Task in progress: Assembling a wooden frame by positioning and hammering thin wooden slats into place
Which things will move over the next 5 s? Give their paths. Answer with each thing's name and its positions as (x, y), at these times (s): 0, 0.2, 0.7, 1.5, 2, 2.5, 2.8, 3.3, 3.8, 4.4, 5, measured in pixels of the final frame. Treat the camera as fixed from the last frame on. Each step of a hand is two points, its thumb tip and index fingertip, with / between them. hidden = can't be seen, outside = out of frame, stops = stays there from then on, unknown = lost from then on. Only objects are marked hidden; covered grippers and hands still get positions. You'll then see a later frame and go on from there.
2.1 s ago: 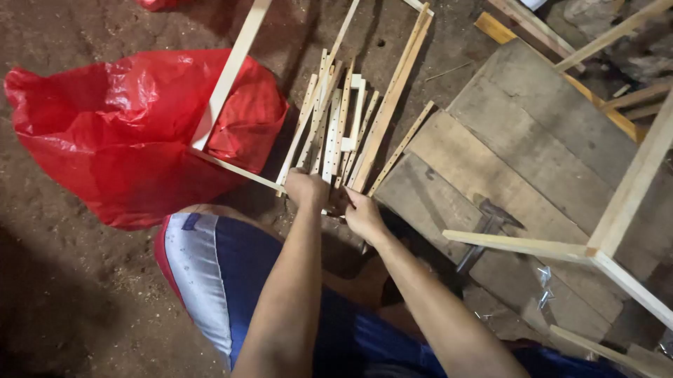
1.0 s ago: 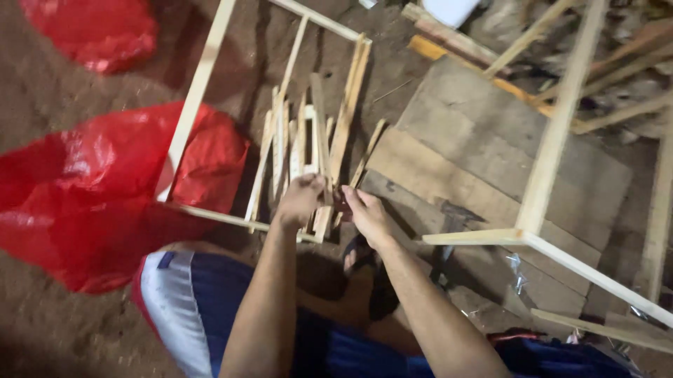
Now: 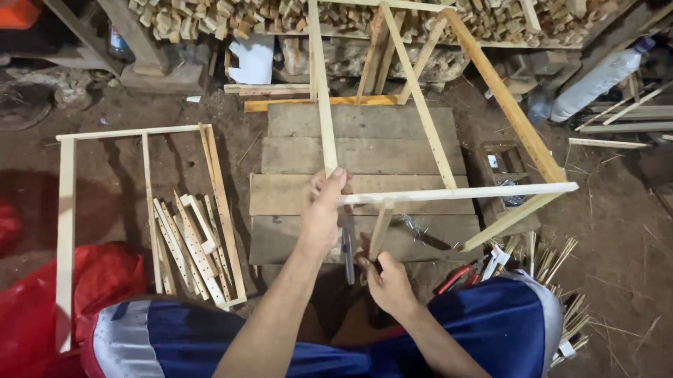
wooden frame with legs: (421, 110) (426, 111) (420, 84) (395, 56) (396, 56) (394, 56) (394, 53) (395, 52) (404, 77) (396, 101) (379, 119)
short wooden slat with holes: (379, 236) (380, 239) (346, 233) (322, 223) (316, 227) (353, 266) (333, 243) (314, 228) (348, 254) (369, 229) (360, 223)
left hand: (337, 174)/(347, 180) (339, 179)/(349, 184) (281, 127)/(302, 122) (232, 67)/(252, 64) (216, 47)/(270, 87) (208, 52)/(256, 73) (216, 62)/(241, 51) (218, 51)/(261, 68) (257, 128)/(282, 144) (283, 167)/(296, 171) (274, 176)/(285, 181)
right hand: (367, 265)/(366, 254) (360, 261)/(362, 240) (355, 287)/(342, 266) (329, 266)/(310, 227) (318, 270)/(293, 238) (349, 233)/(331, 208) (331, 249)/(332, 269) (311, 244)/(316, 264) (320, 269)/(334, 265) (346, 239)/(362, 237) (342, 233)/(352, 230)

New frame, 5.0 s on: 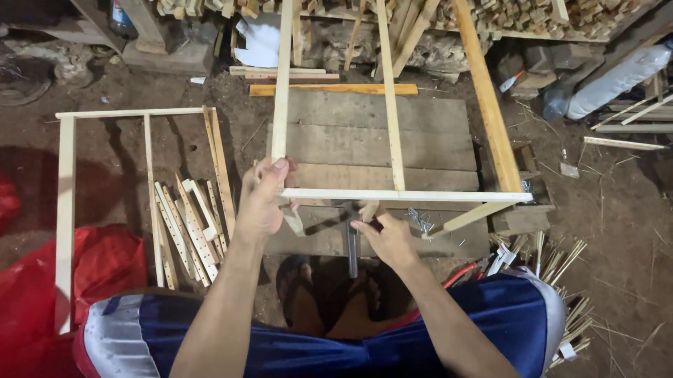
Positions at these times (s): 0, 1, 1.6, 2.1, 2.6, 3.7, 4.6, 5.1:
short wooden slat with holes: (368, 213) (381, 214) (381, 216) (380, 220) hidden hidden (380, 217) (382, 212)
metal hammer: (352, 239) (352, 239) (352, 239) (352, 239) (352, 239) (352, 239) (359, 241) (364, 263)
left hand: (282, 161)/(294, 167) (390, 208)/(373, 202) (388, 206)/(388, 181) (384, 202)/(391, 168) (386, 209)/(392, 176) (389, 204)/(391, 189) (387, 192)/(390, 187) (384, 186)/(388, 186)
right hand: (350, 223)/(359, 219) (375, 228)/(382, 224) (376, 225)/(378, 218) (405, 228)/(408, 225) (405, 211)/(409, 215) (402, 223)/(405, 213) (337, 257)/(355, 248) (363, 280)/(360, 294)

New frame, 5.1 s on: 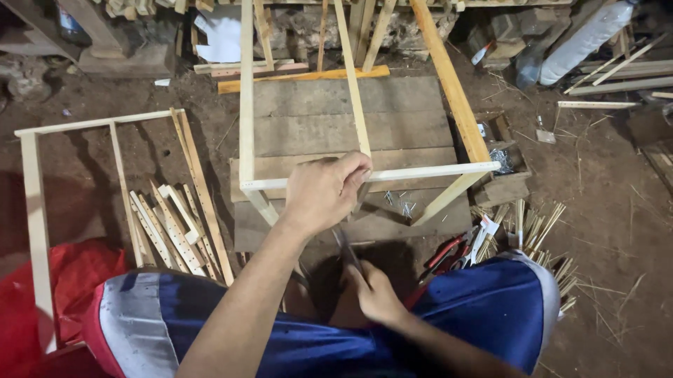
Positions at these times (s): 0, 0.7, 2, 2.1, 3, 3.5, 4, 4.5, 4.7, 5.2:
wooden frame with legs: (353, 89) (355, 91) (361, 93) (362, 93) (362, 96) (365, 93) (358, 98) (361, 102) (357, 104) (354, 78)
short wooden slat with holes: (360, 197) (358, 203) (371, 205) (371, 205) (371, 205) (372, 198) hidden hidden hidden hidden
metal hammer: (347, 250) (411, 184) (428, 190) (424, 191) (414, 188) (401, 185) (403, 190) (408, 249) (380, 230) (372, 225)
left hand: (358, 172)/(363, 171) (361, 177)/(365, 175) (364, 182)/(358, 156) (356, 183)/(359, 155) (369, 186)/(359, 156) (363, 187)/(359, 158) (367, 192)/(360, 162) (375, 189)/(374, 154) (392, 165)/(367, 159) (368, 155)/(355, 156)
right hand: (351, 269)/(350, 283) (429, 230)/(425, 181) (434, 211)/(431, 167) (435, 210)/(429, 169) (424, 227)/(421, 178) (417, 226)/(408, 181) (415, 221)/(407, 182) (419, 264)/(410, 242) (384, 240)/(384, 233) (373, 236)/(378, 226)

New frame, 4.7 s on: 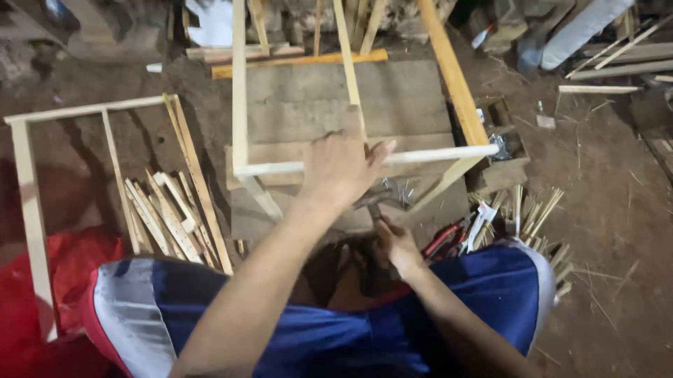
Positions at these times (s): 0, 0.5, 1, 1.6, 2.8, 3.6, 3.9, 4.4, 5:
wooden frame with legs: (351, 82) (348, 55) (303, 40) (268, 82) (310, 121) (315, 126) (317, 128) (317, 128) (318, 120)
short wooden slat with holes: hidden hidden hidden (330, 223) (323, 195) (325, 170) (334, 186) stops
metal hammer: (376, 215) (369, 210) (380, 202) hidden (378, 236) (371, 222) (363, 246) (363, 260) (360, 248)
left hand: (387, 147)/(362, 141) (364, 137)/(351, 139) (314, 148)/(315, 163) (257, 158)/(262, 154) (257, 219)/(288, 213) (287, 204)/(300, 208) (295, 205)/(308, 220) (257, 243)/(255, 251) (325, 215)/(307, 215)
right hand: (380, 224)/(381, 218) (370, 222)/(375, 212) (408, 203)/(393, 202) (433, 179)/(401, 175) (373, 185)/(378, 196) (371, 238)/(381, 229) (368, 262)/(369, 251) (357, 257)/(381, 249) (393, 206)/(404, 210)

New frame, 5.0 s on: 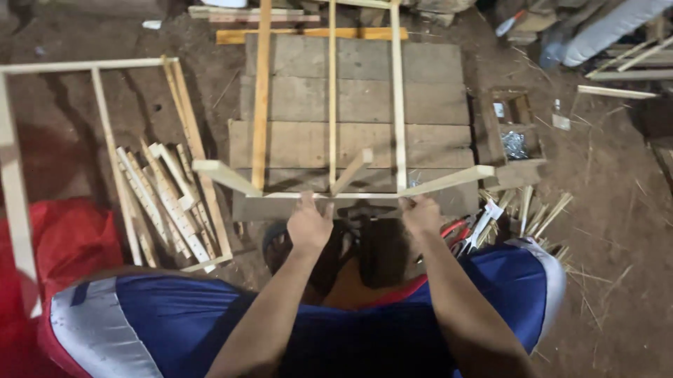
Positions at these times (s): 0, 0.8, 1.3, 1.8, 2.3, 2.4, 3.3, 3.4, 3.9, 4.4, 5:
flat rectangular wooden frame: (116, 173) (116, 173) (116, 173) (116, 173) (116, 173) (116, 173) (116, 173) (116, 173) (116, 173) (116, 173) (86, 190)
short wooden slat with holes: (351, 172) (343, 139) (343, 137) (343, 139) (343, 143) (344, 145) (341, 145) (341, 148) (342, 163) (351, 166) (351, 166)
left hand: (331, 204)/(311, 203) (337, 192)/(326, 184) (339, 191)/(327, 185) (340, 190)/(328, 184) (337, 193)/(327, 188) (340, 195)/(327, 189) (335, 194)/(326, 189) (334, 195)/(326, 190) (332, 199)/(322, 195) (254, 228)/(251, 232) (229, 259)/(223, 260)
right hand: (398, 199)/(408, 203) (369, 186)/(380, 167) (386, 182)/(404, 164) (403, 189)/(412, 167) (394, 191)/(406, 175) (391, 201)/(409, 192) (379, 219)/(389, 200) (380, 215)/(393, 201) (396, 209)/(414, 195) (320, 253)/(323, 256) (216, 240)/(226, 237)

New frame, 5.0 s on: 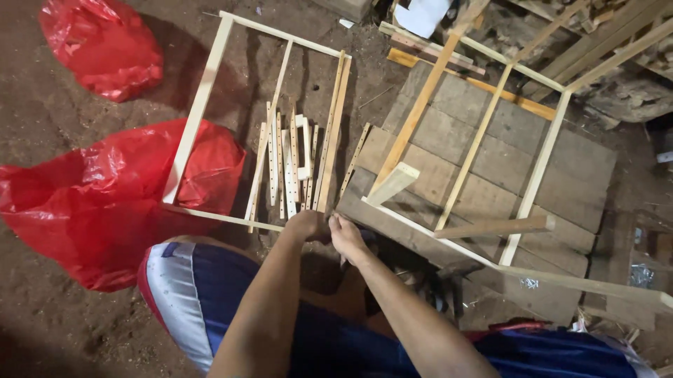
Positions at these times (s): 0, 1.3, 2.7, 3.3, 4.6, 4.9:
flat rectangular wooden frame: (268, 126) (391, 0) outside outside (668, 80) (644, 78)
left hand: (326, 238)/(318, 235) (490, 279)/(491, 253) outside/(660, 290) outside/(669, 302) outside/(665, 305) outside/(663, 294)
right hand: (330, 218)/(333, 218) (509, 253)/(502, 237) outside outside outside (666, 299)/(664, 283)

